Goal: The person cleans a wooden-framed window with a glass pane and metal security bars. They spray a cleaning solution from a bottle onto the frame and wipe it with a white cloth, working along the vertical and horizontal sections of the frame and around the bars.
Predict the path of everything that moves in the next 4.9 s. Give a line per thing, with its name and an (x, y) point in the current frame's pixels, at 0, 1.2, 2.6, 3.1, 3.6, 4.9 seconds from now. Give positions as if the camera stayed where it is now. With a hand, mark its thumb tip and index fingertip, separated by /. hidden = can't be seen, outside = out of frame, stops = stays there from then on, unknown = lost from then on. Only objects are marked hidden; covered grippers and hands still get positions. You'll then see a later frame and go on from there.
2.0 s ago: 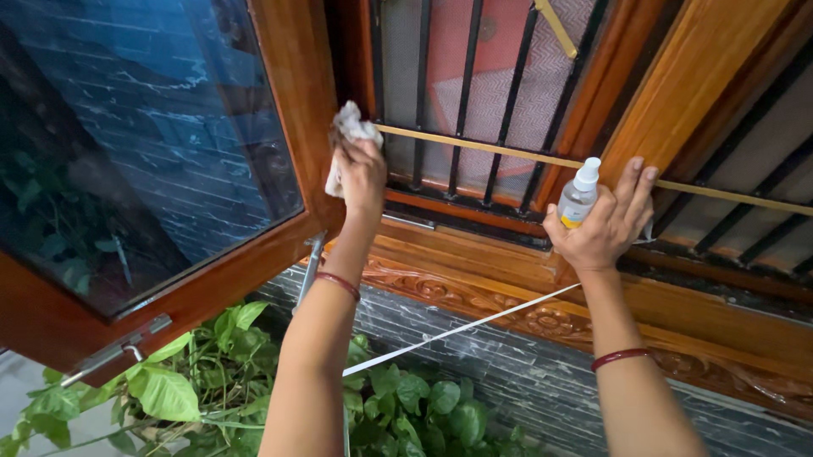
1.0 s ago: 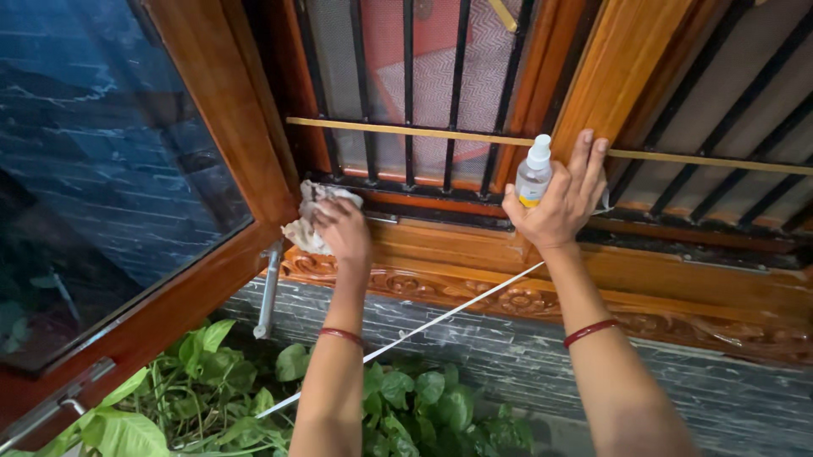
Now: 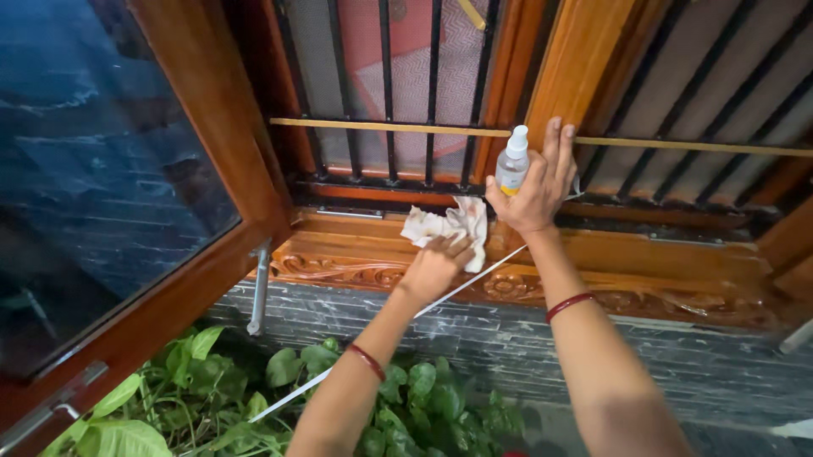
white cloth: (448, 228) hidden (494, 227) (319, 207) (333, 223) (379, 266)
clear spray bottle with white nozzle: (512, 165) (625, 273) (597, 288) (562, 126) (519, 113) (524, 117)
right hand: (492, 171)/(528, 150) (598, 290)/(628, 218) (573, 300)/(591, 251) (527, 147)/(581, 108) (500, 125)/(537, 100) (516, 136)/(542, 110)

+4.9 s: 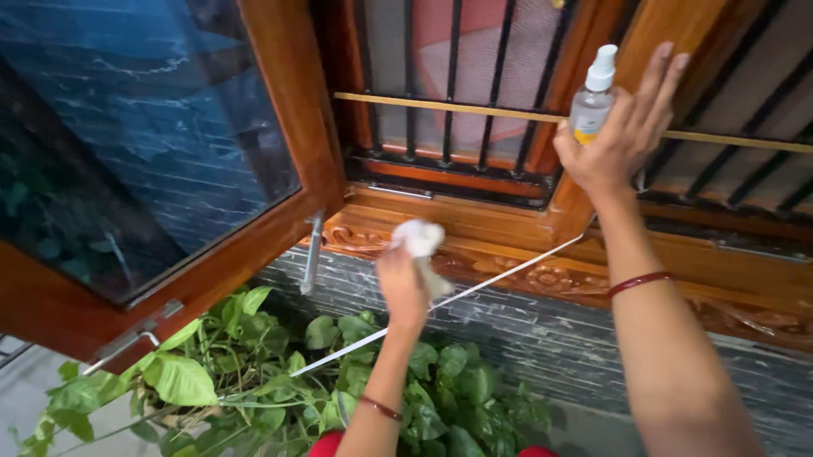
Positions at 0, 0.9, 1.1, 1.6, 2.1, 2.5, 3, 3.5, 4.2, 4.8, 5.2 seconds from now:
white cloth: (420, 251) (375, 261) (332, 256) (347, 244) (335, 251) (398, 248) (429, 236) (499, 265) (535, 285) (354, 283) (383, 275)
left hand: (416, 263)/(409, 240) (378, 273)/(368, 249) (346, 267)/(331, 253) (369, 252)/(347, 228) (360, 261)/(335, 238) (421, 268)/(411, 229) (437, 260)/(429, 227) (517, 291)/(520, 249) (523, 312)/(536, 300) (379, 306)/(360, 280) (412, 290)/(394, 266)
right hand: (580, 122)/(614, 94) (568, 126)/(611, 91) (567, 123)/(613, 91) (571, 118)/(614, 88) (570, 118)/(609, 92) (569, 111)/(612, 87) (571, 110)/(612, 89) (568, 108)/(610, 85) (568, 115)/(610, 89) (567, 117)/(607, 94) (565, 110)/(605, 89)

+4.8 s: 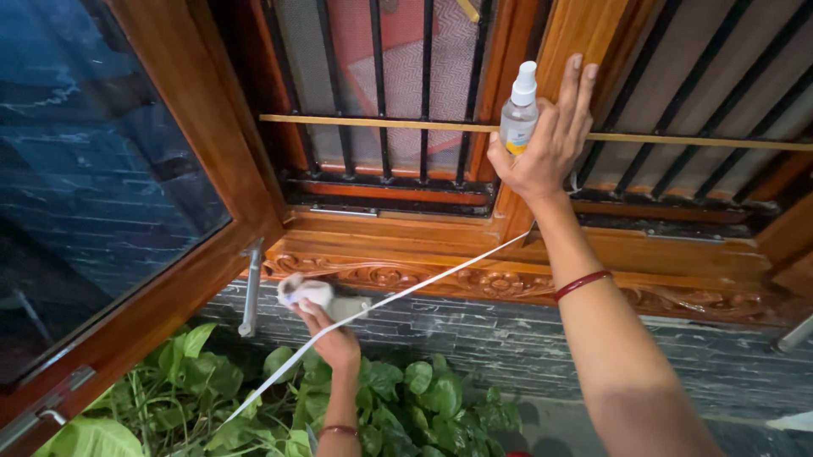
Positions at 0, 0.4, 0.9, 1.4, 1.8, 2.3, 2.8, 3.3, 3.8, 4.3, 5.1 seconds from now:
white cloth: (311, 298) (341, 288) (393, 299) (413, 311) (446, 316) (502, 350) (443, 367) (506, 309) (506, 308) (507, 274) (499, 281)
clear spray bottle with white nozzle: (518, 116) (518, 109) (511, 115) (507, 113) (504, 115) (513, 117) (421, 314) (410, 339) (388, 346) (366, 355) (352, 375)
left hand: (340, 320)/(318, 295) (372, 302)/(353, 279) (418, 311)/(403, 288) (442, 297)/(424, 288) (474, 306)/(457, 293) (488, 333)/(488, 314) (438, 315)/(440, 303) (422, 338)/(428, 327) (404, 342)/(396, 319) (384, 347)/(374, 324) (373, 370)/(364, 349)
right hand: (504, 124)/(537, 102) (500, 118)/(535, 97) (497, 122)/(528, 102) (494, 125)/(524, 102) (494, 127)/(522, 105) (494, 143)/(524, 110) (422, 352)/(426, 297) (513, 316)/(520, 302) (513, 314)/(506, 301) (509, 291)/(495, 281) (515, 274)/(491, 269)

